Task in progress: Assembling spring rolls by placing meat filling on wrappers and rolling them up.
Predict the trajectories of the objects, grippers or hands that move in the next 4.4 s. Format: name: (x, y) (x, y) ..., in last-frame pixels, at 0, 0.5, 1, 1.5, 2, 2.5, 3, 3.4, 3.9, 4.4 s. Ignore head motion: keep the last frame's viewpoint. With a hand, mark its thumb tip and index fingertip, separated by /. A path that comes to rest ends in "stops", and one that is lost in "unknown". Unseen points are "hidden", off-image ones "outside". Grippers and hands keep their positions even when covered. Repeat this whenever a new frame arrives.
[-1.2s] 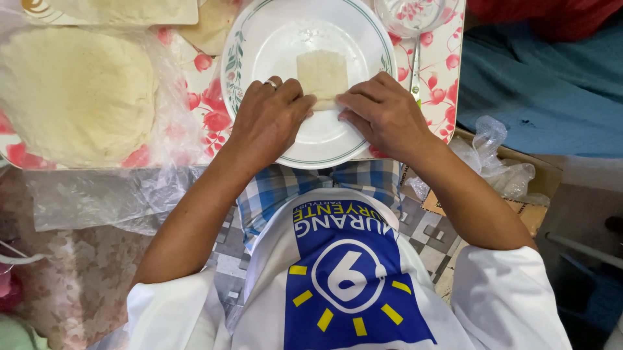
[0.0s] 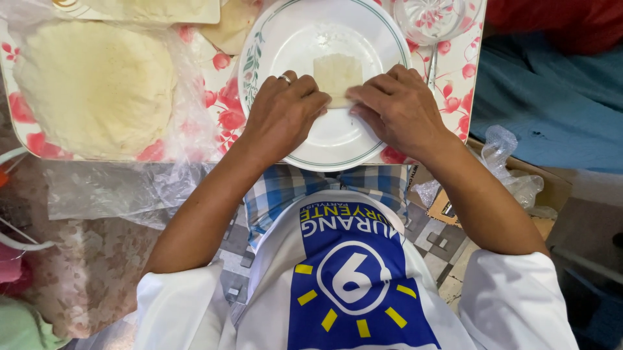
spring roll in pale wrapper: (338, 86) (338, 83) (340, 80) (338, 78) (342, 75) (339, 72) (340, 68) (338, 66) (335, 61) (333, 55)
left hand: (323, 103)/(323, 102) (326, 102)/(326, 95) (327, 95)/(330, 93) (328, 90)/(324, 87) (326, 82)/(320, 85) (326, 78)/(325, 76) (323, 74)/(321, 73) (325, 73)/(324, 67) (324, 55)/(313, 66) (319, 52)/(316, 59)
right hand: (357, 104)/(352, 96) (358, 97)/(351, 93) (358, 97)/(353, 88) (354, 92)/(351, 84) (356, 96)/(363, 61) (352, 79)/(349, 72) (347, 85)/(352, 52) (349, 70)/(349, 63) (344, 60)/(344, 57) (339, 59)/(340, 46)

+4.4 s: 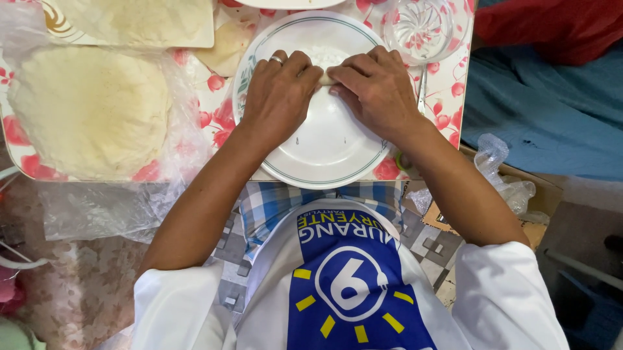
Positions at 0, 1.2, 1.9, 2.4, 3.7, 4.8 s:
spring roll in pale wrapper: (325, 78) (330, 141) (317, 148) (305, 152) (306, 154) (307, 175)
left hand: (312, 74)/(309, 81) (334, 160)/(343, 136) (321, 151)/(316, 132) (303, 153)/(293, 134) (318, 162)/(307, 143) (307, 170)/(307, 162)
right hand: (331, 81)/(333, 70) (339, 145)/(332, 148) (324, 158)/(321, 129) (317, 164)/(318, 146) (318, 163)/(317, 143) (309, 182)/(309, 177)

